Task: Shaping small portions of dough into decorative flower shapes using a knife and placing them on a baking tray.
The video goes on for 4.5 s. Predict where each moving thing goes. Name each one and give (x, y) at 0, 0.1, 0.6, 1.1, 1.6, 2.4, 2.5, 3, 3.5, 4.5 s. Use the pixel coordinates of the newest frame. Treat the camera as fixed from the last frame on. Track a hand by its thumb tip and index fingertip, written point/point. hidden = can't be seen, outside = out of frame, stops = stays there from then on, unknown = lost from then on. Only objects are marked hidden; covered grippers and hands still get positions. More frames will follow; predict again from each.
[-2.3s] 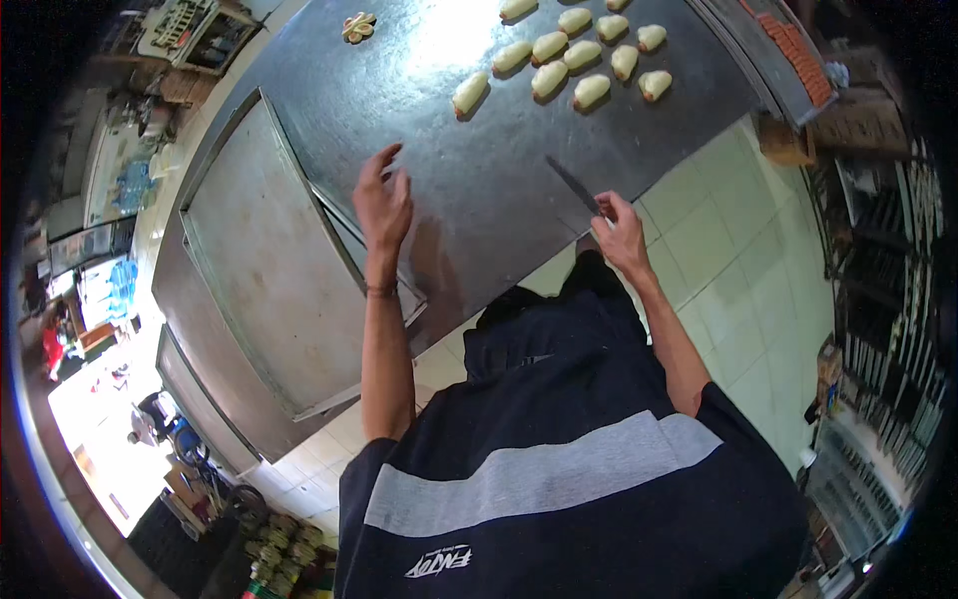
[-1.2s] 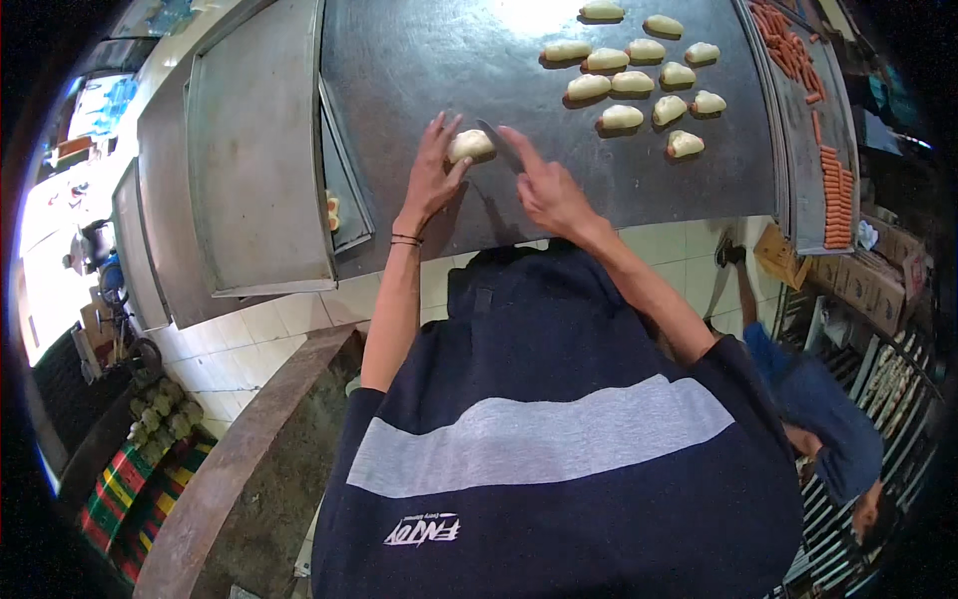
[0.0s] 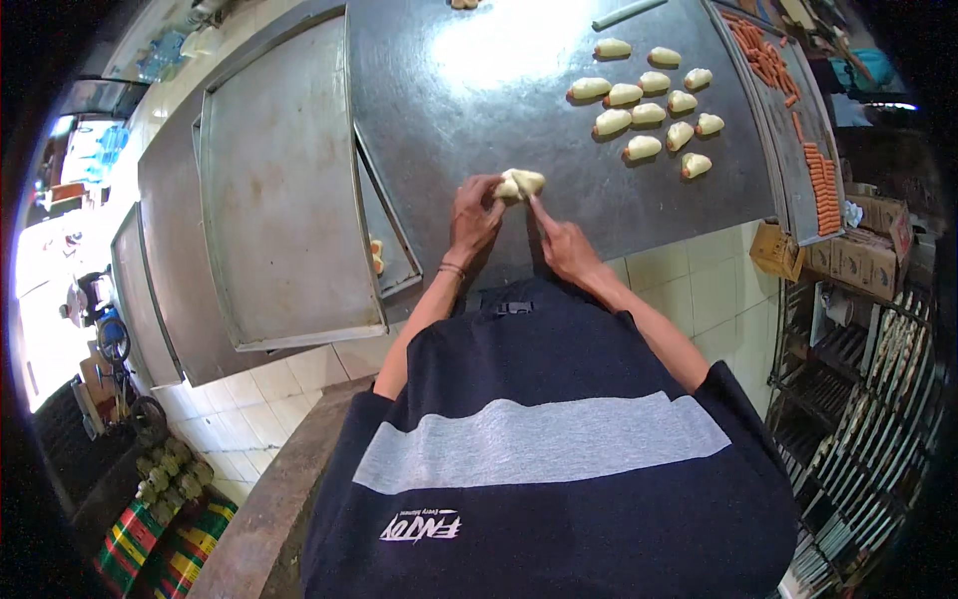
white-handled knife: (534, 205) (538, 228) (541, 200) (562, 244) (550, 199) (587, 213) (573, 226) (523, 246) (498, 242) (523, 243)
sausage-filled dough piece: (519, 184) (515, 193) (520, 182) (515, 196) (516, 181) (522, 181) (521, 188) (511, 212) (495, 208) (522, 194)
left hand: (502, 200)/(501, 182) (491, 202)/(495, 183) (528, 197)/(517, 181) (510, 205)/(504, 185) (529, 185)/(516, 170) (497, 192)/(499, 171) (494, 202)/(493, 183) (496, 233)/(489, 220) (482, 233)/(474, 219) (498, 228)/(493, 226)
right hand: (546, 237)/(536, 192) (557, 260)/(544, 218) (556, 225)/(541, 185) (582, 263)/(558, 225) (562, 215)/(538, 178) (586, 232)/(579, 191) (578, 243)/(570, 204) (537, 262)/(521, 220) (521, 250)/(498, 212) (527, 259)/(507, 213)

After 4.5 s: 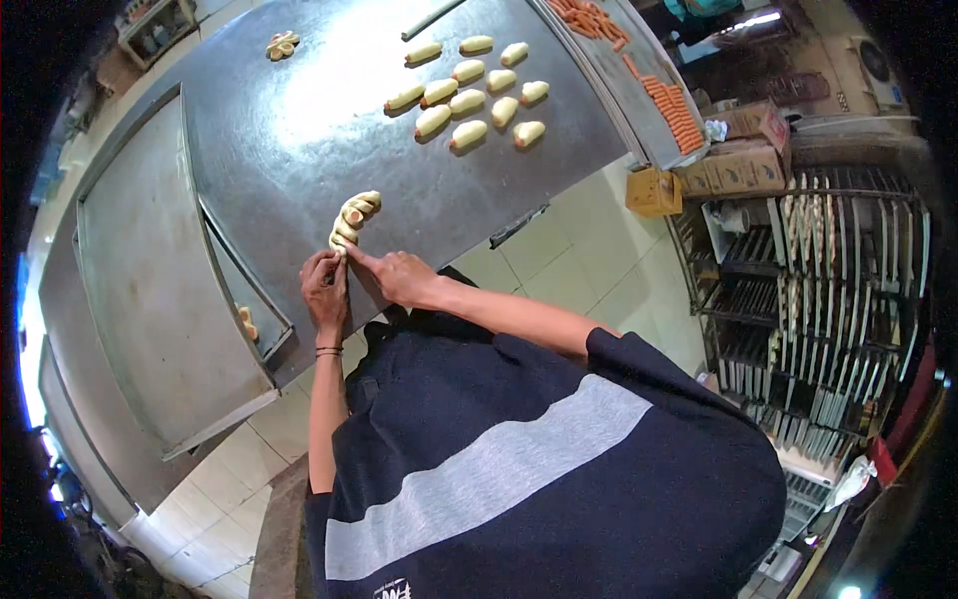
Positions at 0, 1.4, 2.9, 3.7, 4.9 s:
white-handled knife: (364, 265) (451, 186) stops
left hand: (343, 261)/(339, 261) (357, 184)/(356, 164) (352, 203)/(344, 185) (346, 218)/(320, 187) (340, 231)/(327, 226)
right hand: (382, 283)/(347, 243) (367, 178)/(367, 173) (356, 202)/(345, 189) (388, 198)/(381, 192) (371, 177)/(382, 173)

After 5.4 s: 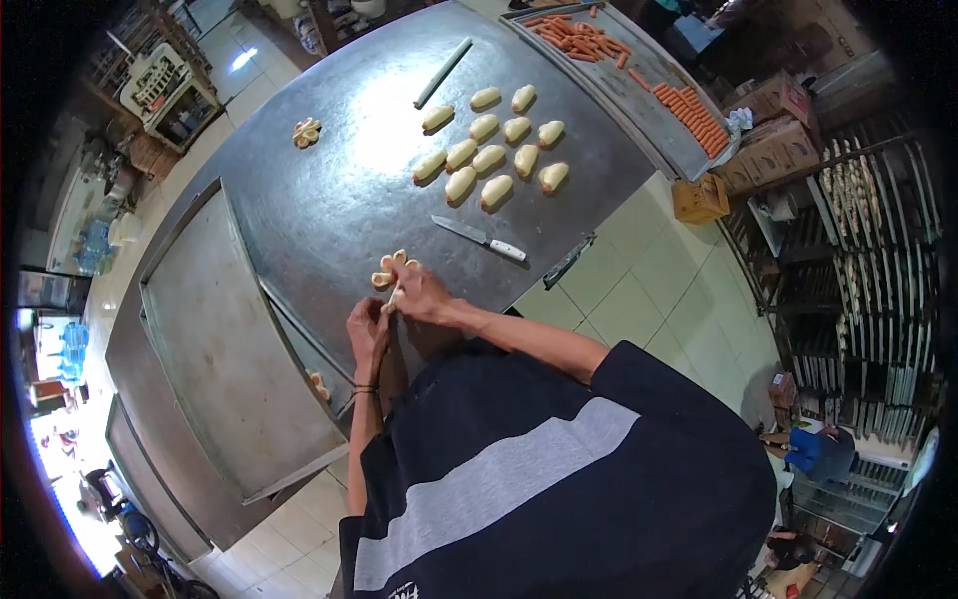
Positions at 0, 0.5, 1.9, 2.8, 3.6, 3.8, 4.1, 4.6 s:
white-handled knife: (481, 238) (481, 238) (481, 238) (481, 238) (493, 217) (489, 227) (530, 239) (532, 182)
sausage-filled dough piece: (395, 279) (404, 266) (406, 222) (280, 452) (292, 424) stops
sausage-filled dough piece: (460, 183) (460, 183) (460, 183) (460, 183) (460, 183) (460, 183) (469, 166) (445, 184)
left hand: (387, 305)/(380, 304) (409, 270)/(403, 273) (394, 254)/(389, 224) (304, 439)/(280, 427) (290, 355)/(272, 344) (353, 257)/(343, 235) (460, 173)/(461, 153) (443, 204)/(445, 162)
right hand: (395, 288)/(393, 267) (418, 271)/(418, 267) (410, 255)/(409, 222) (302, 432)/(286, 414) (485, 229)/(484, 213) (504, 239)/(504, 222) (541, 243)/(541, 232) (548, 183)/(548, 191)

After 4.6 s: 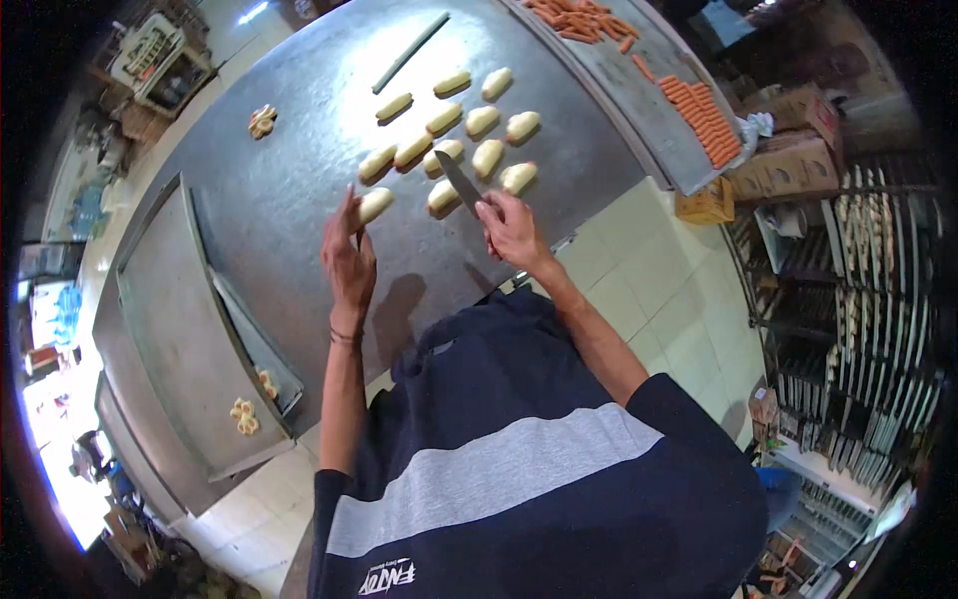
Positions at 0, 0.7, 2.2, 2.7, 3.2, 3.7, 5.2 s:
white-handled knife: (473, 199) (377, 305) (424, 300) (378, 281) (400, 303) (380, 318) (410, 227)
sausage-filled dough piece: (373, 205) (343, 306) (349, 309) (341, 317) stops
left hand: (360, 237)/(357, 192) (341, 335)/(316, 327) (346, 326)/(332, 319) (342, 313)/(333, 313) (334, 344)/(316, 335) (341, 348)/(329, 345) (314, 313)/(297, 299)
right hand: (479, 209)/(482, 216) (380, 333)/(344, 311) (428, 323)/(387, 314) (383, 309)/(340, 304) (408, 331)/(369, 314) (382, 344)/(344, 328) (376, 280)/(352, 263)

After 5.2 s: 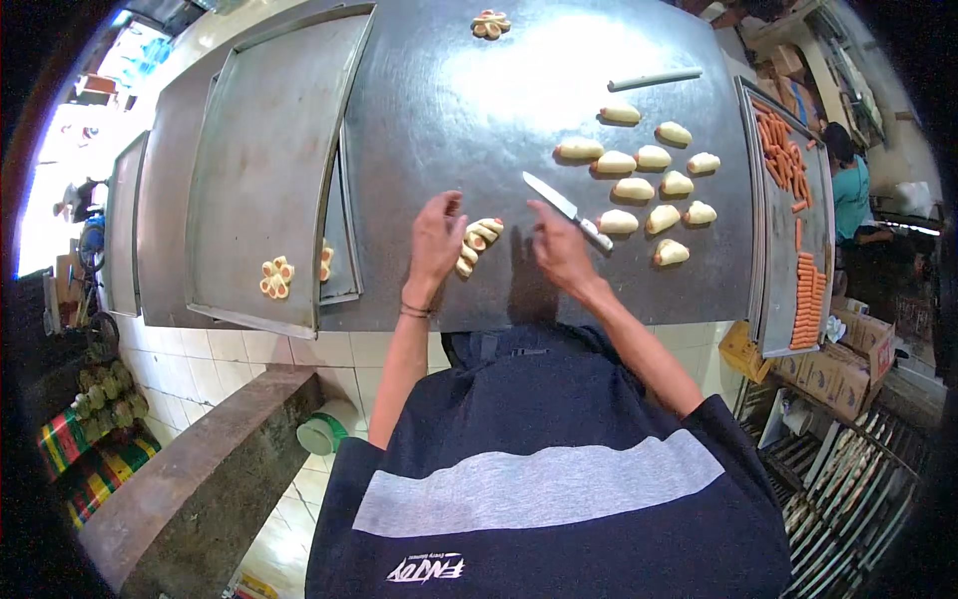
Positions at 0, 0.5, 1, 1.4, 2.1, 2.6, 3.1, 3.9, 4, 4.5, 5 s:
sausage-filled dough piece: (476, 244) (466, 236) (465, 238) (462, 233) (459, 240) (460, 235) (465, 236) (472, 206) (469, 211) (359, 258) (287, 217)
left hand: (460, 220)/(453, 195) (459, 205)/(458, 200) (456, 209)/(455, 206) (448, 224)/(438, 203) (436, 235)/(428, 227) (443, 268)/(437, 261) (460, 250)/(452, 247) (463, 216)/(456, 178) (464, 215)/(462, 182) (347, 272)/(341, 237) (276, 234)/(270, 205)
right hand: (541, 239)/(531, 207) (493, 225)/(483, 200) (475, 204)/(466, 195) (474, 232)/(477, 224) (484, 215)/(485, 204) (463, 260)/(470, 237) (476, 249)/(482, 243) (478, 221)/(496, 191) (475, 222)/(488, 190) (354, 272)/(363, 240) (293, 226)/(294, 200)

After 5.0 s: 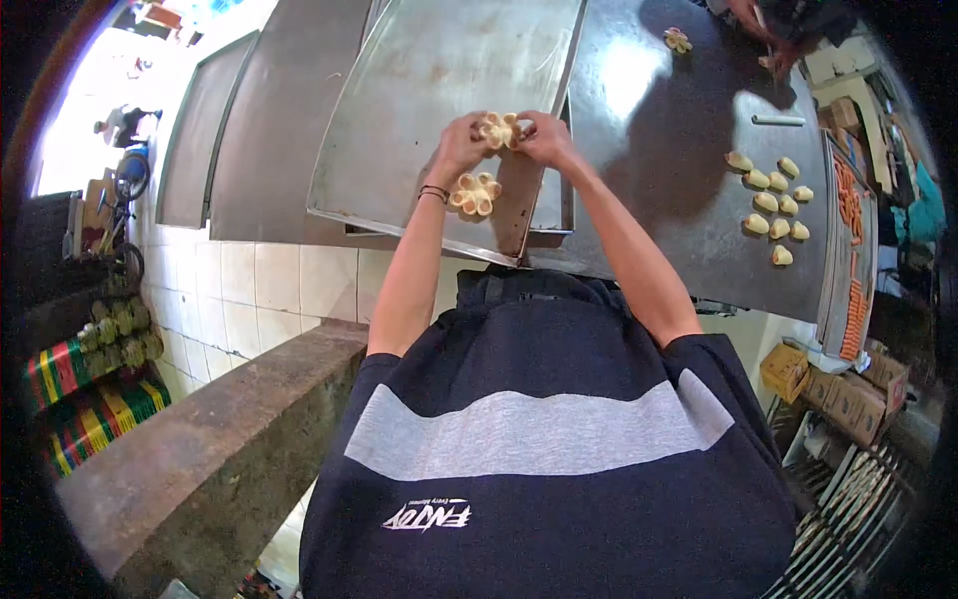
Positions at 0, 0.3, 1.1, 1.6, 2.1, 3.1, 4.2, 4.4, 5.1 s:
sausage-filled dough piece: (498, 130) (495, 131) (504, 117) (528, 117) stops
sausage-filled dough piece: (756, 225) (756, 225) (756, 225) (756, 225) (762, 202) (695, 209) (698, 204) (701, 207) (704, 214)
left hand: (489, 141)/(482, 112) (490, 141)/(483, 112) (512, 115)/(486, 87) (572, 130)/(562, 92) (668, 233)/(667, 185) (712, 235)/(718, 198) (721, 235)/(728, 204) (721, 242)/(730, 210) (728, 254)/(740, 221)
right hand: (512, 139)/(512, 115) (571, 168)/(572, 137) (662, 216)/(679, 194) (679, 215)/(688, 193) (779, 212)/(778, 196) (725, 231)/(726, 207) (730, 230)/(734, 208) (732, 229)/(735, 210) (754, 240)/(754, 223)

